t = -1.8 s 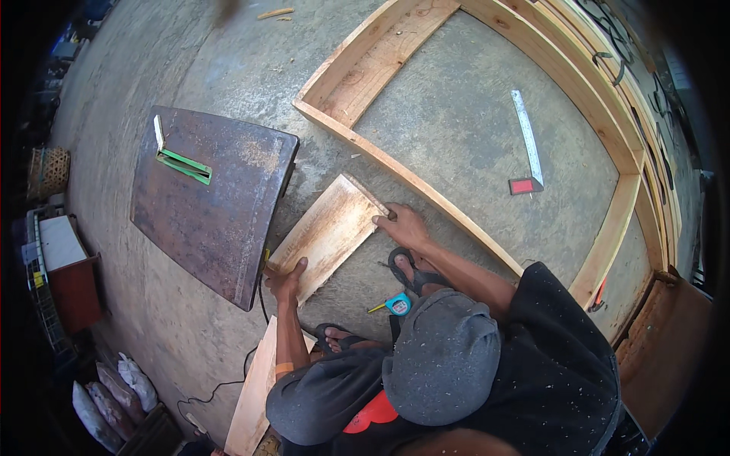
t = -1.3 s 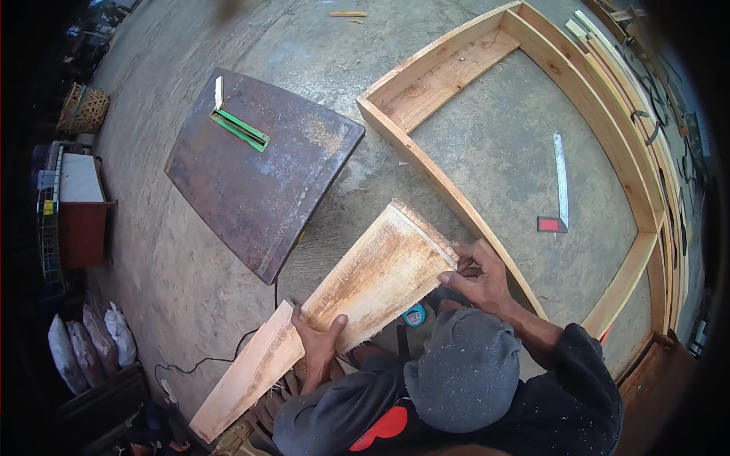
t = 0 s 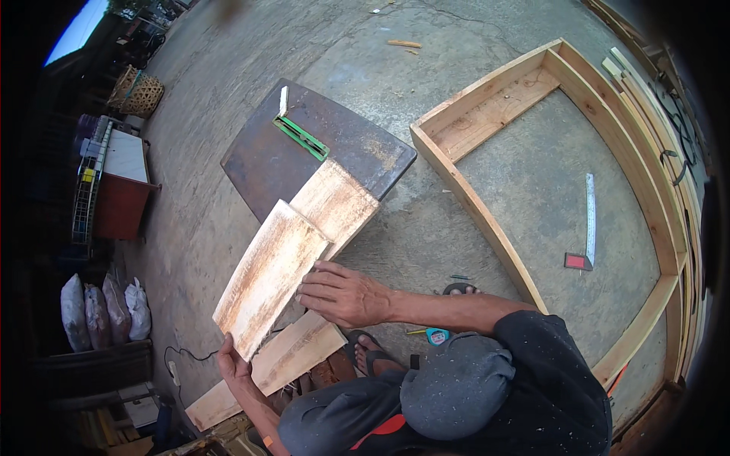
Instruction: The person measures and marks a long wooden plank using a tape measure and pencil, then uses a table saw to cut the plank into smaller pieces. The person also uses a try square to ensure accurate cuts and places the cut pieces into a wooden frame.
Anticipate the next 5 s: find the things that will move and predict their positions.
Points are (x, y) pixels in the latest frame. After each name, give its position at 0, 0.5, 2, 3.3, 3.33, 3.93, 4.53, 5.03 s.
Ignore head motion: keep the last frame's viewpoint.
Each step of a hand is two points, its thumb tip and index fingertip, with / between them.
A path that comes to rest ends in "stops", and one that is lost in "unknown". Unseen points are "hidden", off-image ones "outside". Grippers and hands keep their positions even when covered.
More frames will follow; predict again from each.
short wooden board: (270, 278) (263, 374) stops
short wooden board: (336, 207) (308, 233) (302, 222) (292, 215) (292, 215) (289, 210) (286, 206) (283, 204)
left hand: (227, 336)/(233, 326) (262, 408)/(256, 413) (258, 272)/(242, 269) (254, 261)/(236, 260) (255, 260)/(236, 259) (252, 253)/(238, 253) (250, 248)/(235, 249) (248, 245)/(233, 244)
right hand: (321, 316)/(299, 298) (328, 273)/(311, 257) (321, 254)/(303, 241) (309, 241)/(295, 230) (309, 239)/(296, 229) (305, 236)/(291, 222) (303, 231)/(287, 216) (299, 228)/(283, 211)

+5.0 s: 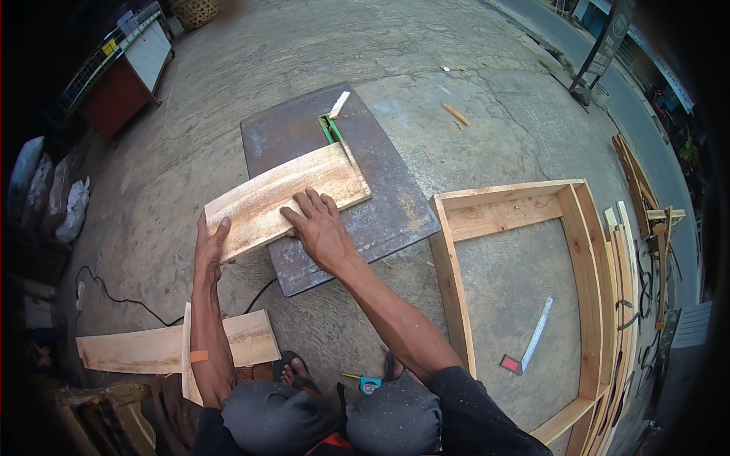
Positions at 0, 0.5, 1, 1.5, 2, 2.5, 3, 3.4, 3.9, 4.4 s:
short wooden board: (286, 199) (286, 195) (284, 192) (283, 187) (279, 182) (275, 180) (298, 293) (335, 318) (319, 293) (295, 294)
left hand: (229, 218)/(210, 207) (229, 213)/(211, 205) (227, 210)/(211, 200) (229, 204)/(213, 195) (229, 198)/(212, 190) (226, 198)/(209, 190) (238, 299)/(217, 273) (270, 318)/(246, 280) (256, 315)/(262, 277) (317, 232)/(318, 208)
right hand: (292, 231)/(286, 208) (292, 226)/(285, 204) (290, 221)/(283, 200) (291, 215)/(284, 194) (289, 208)/(284, 188) (284, 208)/(279, 186) (346, 323)/(341, 294) (426, 322)/(422, 313) (388, 368)/(387, 353) (317, 322)/(309, 286)

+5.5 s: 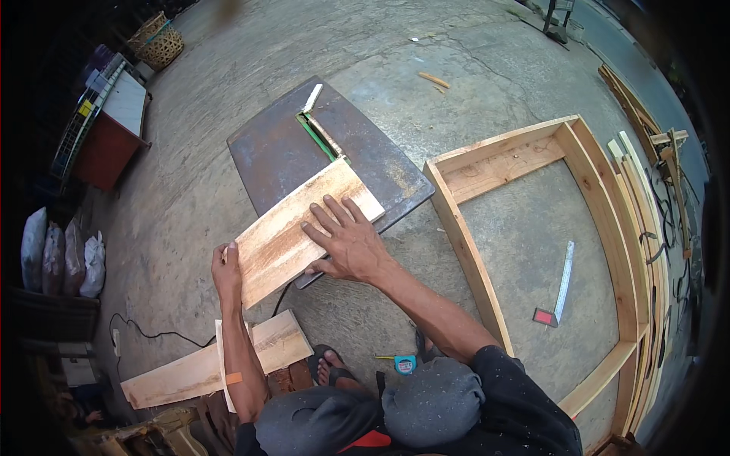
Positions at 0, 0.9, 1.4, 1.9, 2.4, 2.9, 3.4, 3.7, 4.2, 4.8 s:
short wooden board: (221, 365) (221, 365) (221, 365) (221, 365) (221, 365) (203, 349) (179, 330) hidden hidden hidden
short wooden board: (303, 230) (299, 230) (301, 228) (286, 239) (260, 373) (284, 372) (262, 363) (211, 278) (176, 250) (176, 250)
left hand: (232, 243)/(232, 246) (227, 241)/(229, 244) (228, 239)/(230, 242) (214, 263)/(216, 267) (242, 405)/(226, 408) (283, 395)/(262, 396) (252, 379)/(250, 373) (187, 295)/(197, 290) (287, 310)/(288, 304) outside/(138, 432)

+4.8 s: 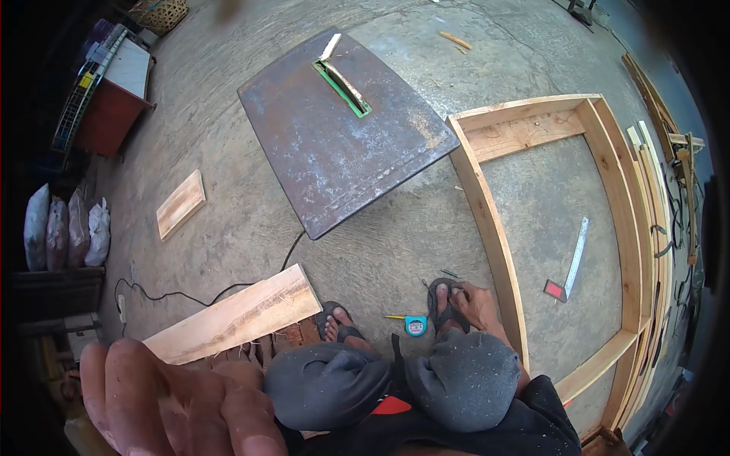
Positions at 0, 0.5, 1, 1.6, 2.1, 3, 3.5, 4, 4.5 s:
long wooden plank: (234, 321) (234, 321) (234, 321) (234, 321) (215, 328) (158, 375) (201, 355) (164, 392) hidden
try square with red handle: (571, 271) (571, 271) (571, 271) (565, 248) (561, 215) stops
left hand: outside/(130, 433) outside/(187, 375) (297, 377)/(279, 328) (346, 359)/(351, 317) (274, 315)/(258, 287) (201, 377)/(191, 374) (213, 351)/(215, 348) (167, 341)/(168, 341) unknown
right hand: (451, 288)/(450, 282) (340, 220)/(344, 200) (366, 220)/(370, 199) (555, 252)/(566, 256) (546, 252)/(556, 236) (303, 348)/(289, 327) (326, 341)/(284, 333) (365, 405)/(326, 389) (522, 417)/(532, 408)

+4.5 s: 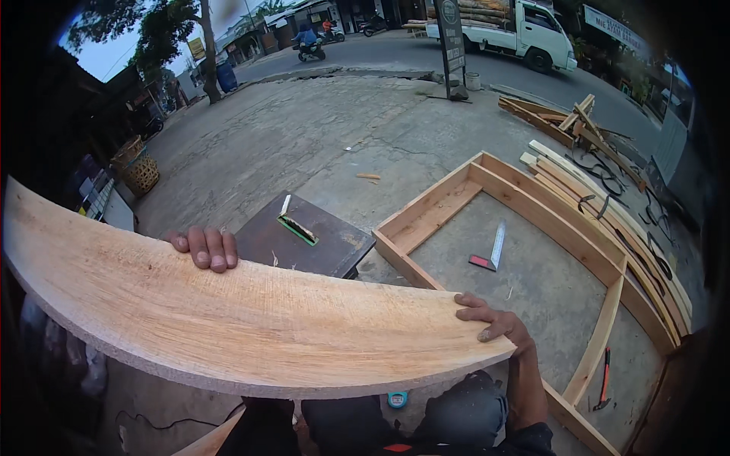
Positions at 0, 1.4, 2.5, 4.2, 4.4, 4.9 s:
long wooden plank: (262, 325) (564, 256) (582, 390) (574, 386) stops
left hand: (170, 266)/(186, 249) (548, 253)/(557, 263) (467, 307)/(476, 293) (475, 316)/(483, 305) stops
right hand: (494, 360)/(486, 341) (610, 344)/(625, 316) (575, 414)/(578, 402) (588, 428)/(595, 420) stops

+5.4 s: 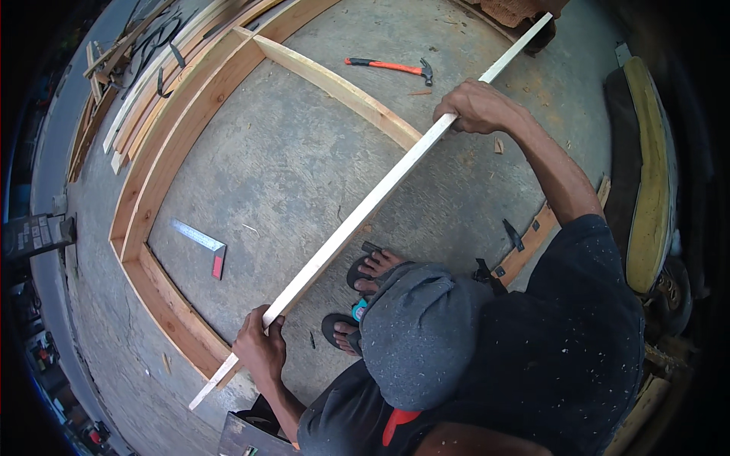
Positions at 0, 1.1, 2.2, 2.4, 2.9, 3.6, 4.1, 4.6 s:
long wooden plank: (371, 205) (297, 290) (253, 338) (252, 339) (255, 339) (254, 338) (274, 306) (387, 187)
left hand: (279, 320)/(268, 310) (212, 394)/(215, 392) (234, 373)/(233, 353) (234, 376)/(235, 354) (242, 373)/(239, 356) (243, 365)/(243, 356) (241, 367)/(241, 353) (239, 373)/(239, 360)
right hand: (460, 122)/(445, 118) (465, 123)/(447, 108) (279, 317)/(251, 317) (281, 317)/(253, 316) (281, 321)/(254, 320) (280, 318)/(250, 319) (278, 321)/(247, 322) (305, 306)/(268, 299)

